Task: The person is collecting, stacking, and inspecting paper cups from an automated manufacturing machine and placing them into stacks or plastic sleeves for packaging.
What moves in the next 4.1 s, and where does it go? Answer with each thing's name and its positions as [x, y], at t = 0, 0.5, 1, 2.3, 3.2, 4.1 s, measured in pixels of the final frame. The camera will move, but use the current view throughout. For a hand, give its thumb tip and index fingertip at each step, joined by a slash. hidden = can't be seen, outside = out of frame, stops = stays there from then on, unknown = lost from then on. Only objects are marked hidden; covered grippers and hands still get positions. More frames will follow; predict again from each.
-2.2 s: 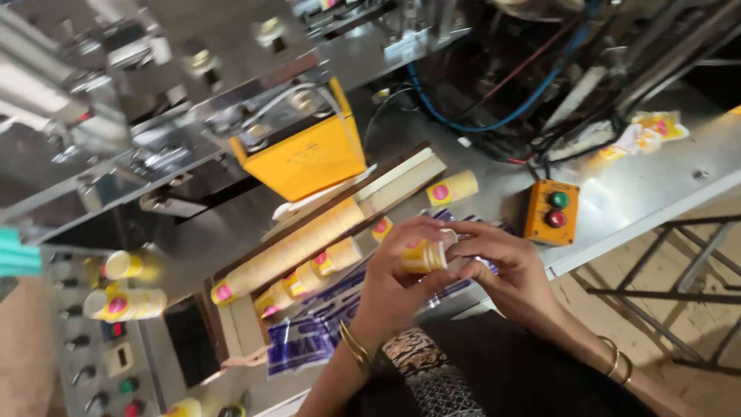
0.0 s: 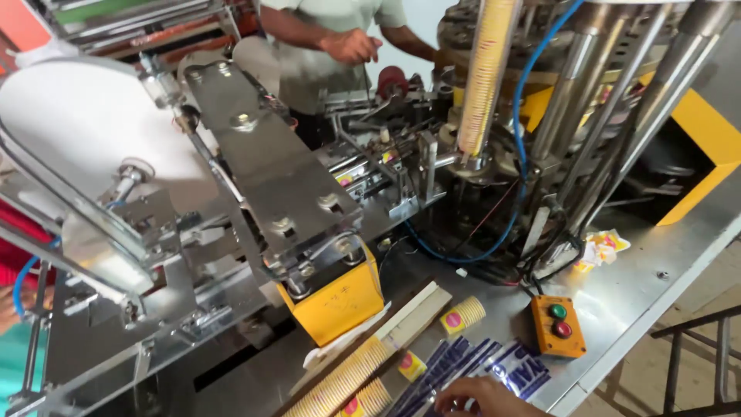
small stack of yellow paper cups: [462, 315] [462, 315] [462, 315] [462, 315] [442, 346] [399, 383]
tiny stack of yellow paper cups: [410, 366] [410, 366] [410, 366] [410, 366] [419, 362] [370, 404]
row of loosely nested paper cups: [364, 402] [364, 402] [364, 402] [364, 402] [352, 408] outside
right hand: [451, 416]/[443, 409] [468, 416]/[452, 403] outside/[455, 408] outside [453, 343]/[459, 330] [405, 383]/[407, 383]

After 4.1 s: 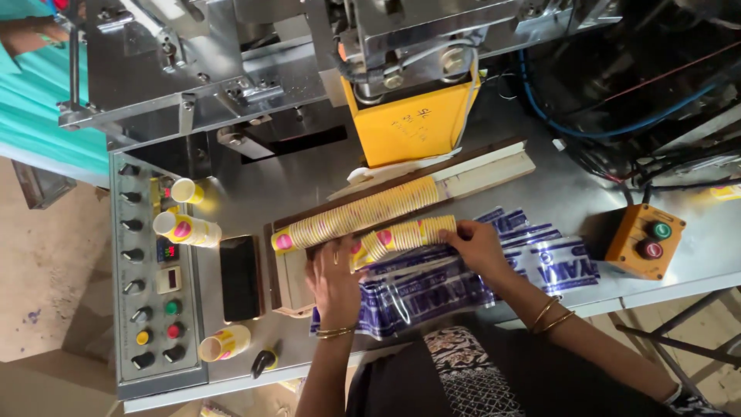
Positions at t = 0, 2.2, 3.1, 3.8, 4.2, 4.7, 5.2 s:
long stack of yellow paper cups: hidden hidden [454, 311] [466, 245] [513, 234] [570, 248] [567, 271]

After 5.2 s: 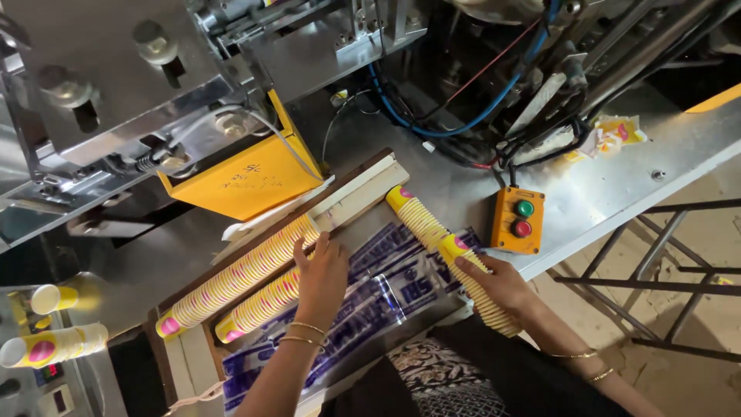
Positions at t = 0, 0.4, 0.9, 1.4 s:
long stack of yellow paper cups: [469, 266] [459, 281] [417, 393] [382, 412]
single yellow paper cup: hidden hidden [418, 358] [280, 401]
left hand: [349, 261]/[349, 248] [441, 260]/[425, 222] [425, 405]/[407, 327] outside/[286, 375]
right hand: [462, 261]/[463, 270] [459, 249]/[444, 262] [454, 400]/[410, 354] outside/[364, 399]

